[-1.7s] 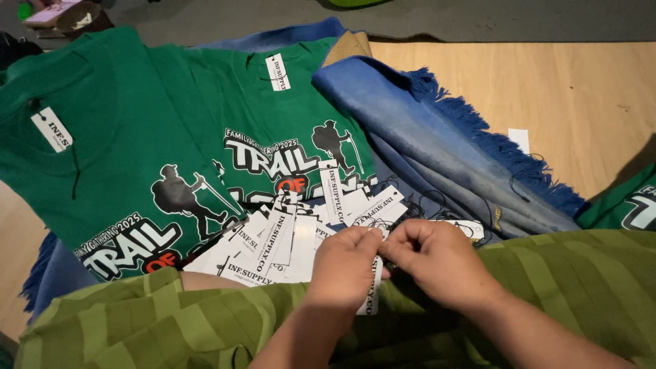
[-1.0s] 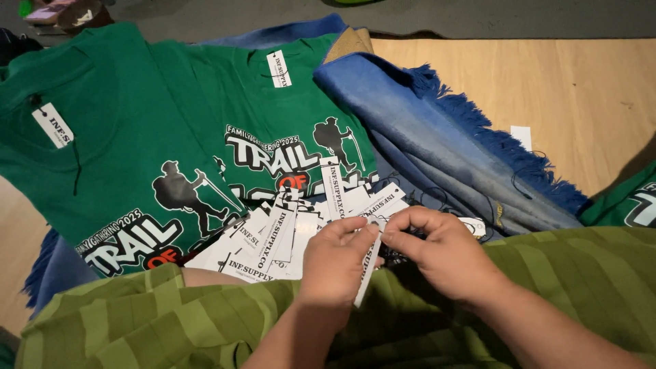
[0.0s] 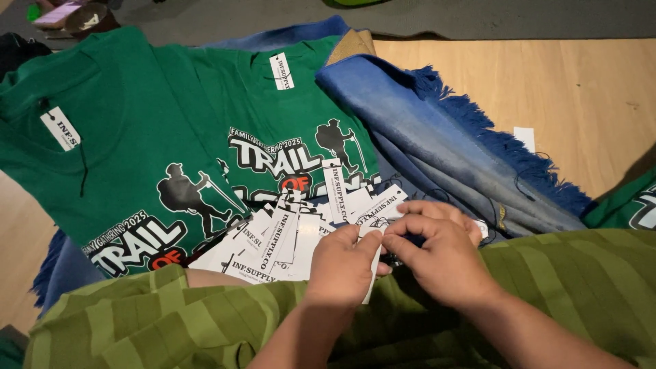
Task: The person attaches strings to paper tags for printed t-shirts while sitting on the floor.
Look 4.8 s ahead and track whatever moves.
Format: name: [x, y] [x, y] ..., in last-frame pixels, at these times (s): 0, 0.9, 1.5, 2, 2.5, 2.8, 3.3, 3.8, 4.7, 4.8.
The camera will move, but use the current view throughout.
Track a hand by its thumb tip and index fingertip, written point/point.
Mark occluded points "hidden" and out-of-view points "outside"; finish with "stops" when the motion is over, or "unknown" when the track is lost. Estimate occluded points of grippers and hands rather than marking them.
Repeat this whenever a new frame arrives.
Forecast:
white paper hang tag: [371, 271] [381, 276] [384, 277] [381, 293] [371, 272] [371, 284] [376, 289] [378, 289] [309, 254] [302, 251]
left hand: [375, 239]/[382, 238] [375, 236]/[379, 249] [378, 236]/[392, 238] [386, 230]/[359, 229] [366, 225]/[381, 232] [382, 247]/[392, 250] [371, 240]/[381, 230] [376, 234]/[383, 232] [294, 203]/[300, 200] [285, 210]/[289, 203]
right hand: [389, 242]/[388, 238] [394, 235]/[389, 241] [390, 240]/[381, 243] [395, 238]/[385, 242] [393, 239]/[387, 244] [398, 233]/[392, 239] [386, 250]/[383, 247] [390, 242]/[395, 251] [434, 251]/[432, 240] [440, 237]/[436, 235]

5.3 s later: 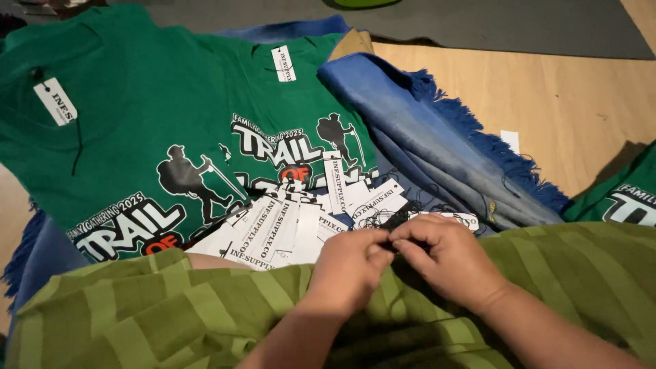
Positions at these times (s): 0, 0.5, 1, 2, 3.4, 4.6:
white paper hang tag: [375, 202] [375, 202] [375, 202] [375, 202] [411, 232] [385, 241]
thin black string: [391, 240] [394, 245] [410, 232] [411, 229] [434, 216] [395, 223]
left hand: [383, 258]/[385, 241] [377, 254]/[380, 258] [373, 256]/[375, 259] [357, 243]/[349, 251] [402, 240]/[407, 243] [386, 224]/[395, 225]
right hand: [403, 246]/[398, 243] [411, 241]/[408, 246] [469, 192]/[464, 195] [466, 191]/[471, 207] [445, 200]/[435, 208] [404, 232]/[406, 237]

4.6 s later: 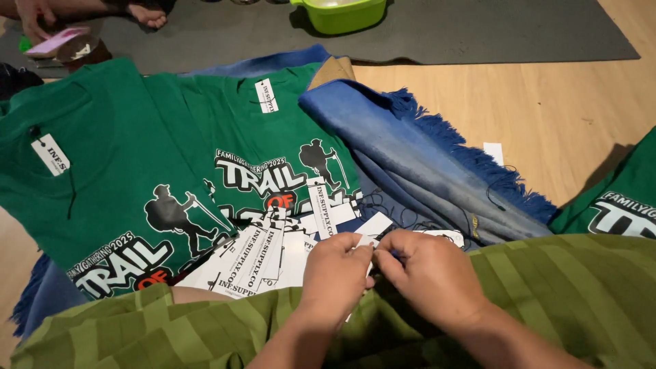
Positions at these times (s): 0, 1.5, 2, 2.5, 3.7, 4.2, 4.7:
white paper hang tag: [363, 269] [358, 293] [333, 265] [358, 292] [357, 281] [378, 289] [367, 275]
thin black string: [374, 249] [369, 242] hidden hidden [366, 239] stops
left hand: [365, 251]/[375, 251] [360, 236]/[369, 246] [337, 228]/[348, 218] [370, 247]/[384, 248] [357, 241]/[361, 232] [365, 244]/[363, 234] [357, 243]/[366, 231]
right hand: [383, 258]/[386, 262] [378, 252]/[377, 263] [420, 235]/[429, 238] [377, 240]/[357, 250] [375, 247]/[370, 252] [375, 252]/[364, 252] [376, 247]/[373, 252]

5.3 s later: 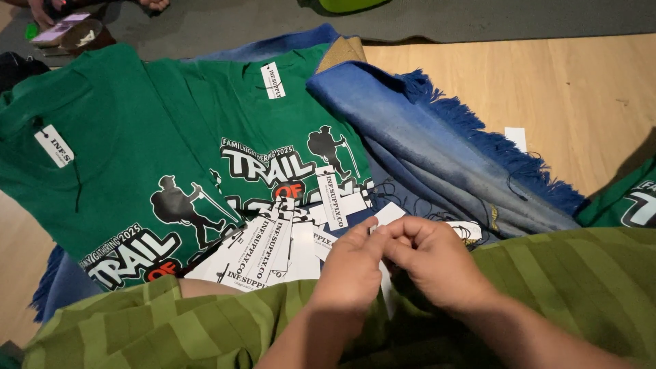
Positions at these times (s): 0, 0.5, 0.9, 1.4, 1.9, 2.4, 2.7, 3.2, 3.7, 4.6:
white paper hang tag: [386, 282] [370, 276] [369, 277] [369, 273] [375, 284] [382, 281] [378, 270] [381, 284] [370, 273] [366, 285]
left hand: [379, 235]/[378, 224] [368, 236]/[375, 228] [367, 242]/[375, 229] [372, 235]/[374, 220] [377, 226]/[377, 222] [366, 238]/[370, 226] [366, 235]/[365, 221] [370, 239]/[377, 237] [364, 238]/[367, 222] [376, 248]/[375, 243]

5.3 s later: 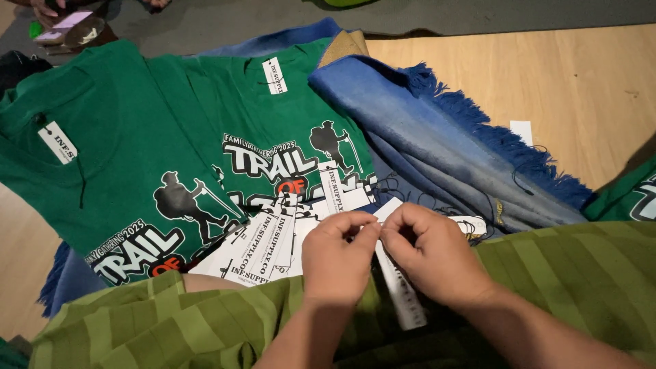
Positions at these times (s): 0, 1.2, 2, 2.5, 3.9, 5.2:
white paper hang tag: [400, 285] [286, 248] stops
white paper hang tag: hidden hidden [408, 253] [390, 217] [392, 243] [380, 230]
thin black string: [378, 222] [282, 219] hidden hidden hidden hidden
thin black string: hidden hidden [410, 205] [397, 213] [388, 219] [382, 222]
left hand: [371, 231]/[374, 226] [379, 266]/[378, 245] [372, 251]/[363, 227] [367, 220]/[373, 212] [362, 204]/[344, 171] [363, 235]/[374, 219]
right hand: [391, 237]/[393, 244] [436, 229]/[429, 230] [421, 214]/[414, 212] [423, 211]/[414, 210] [409, 235]/[408, 235] [391, 246]/[391, 227]

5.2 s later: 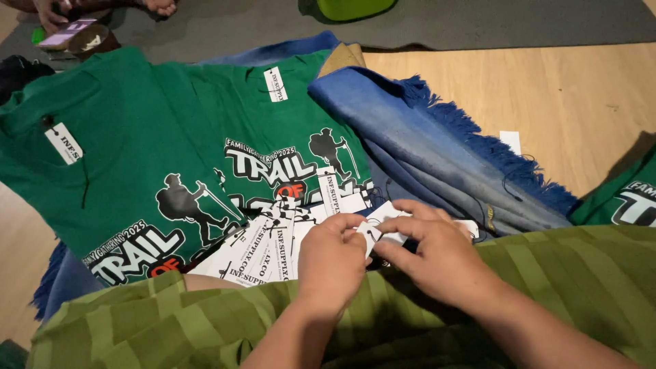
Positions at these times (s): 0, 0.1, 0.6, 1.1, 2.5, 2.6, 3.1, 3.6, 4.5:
white paper hang tag: [371, 236] [373, 242] [375, 248] [370, 259] [377, 281] [381, 283] [387, 286] [374, 275] [364, 289]
thin black string: [373, 228] [376, 230] [378, 233] [373, 241] [381, 230] [383, 231] [379, 233] [376, 234] [374, 235]
left hand: [355, 240]/[365, 225] [361, 243]/[372, 228] [367, 236]/[369, 225] [364, 241]/[372, 239] [369, 241]/[378, 238] [371, 242]/[380, 240] [373, 238]/[381, 232] [363, 241]/[376, 235] [359, 245]/[370, 240]
right hand: [382, 250]/[382, 232] [385, 252]/[387, 231] [389, 246]/[387, 253] [382, 252]/[382, 261] [391, 245]/[386, 250] [392, 243]/[385, 249] [380, 249]/[375, 249] [381, 246]/[381, 243] [385, 250]/[381, 258]

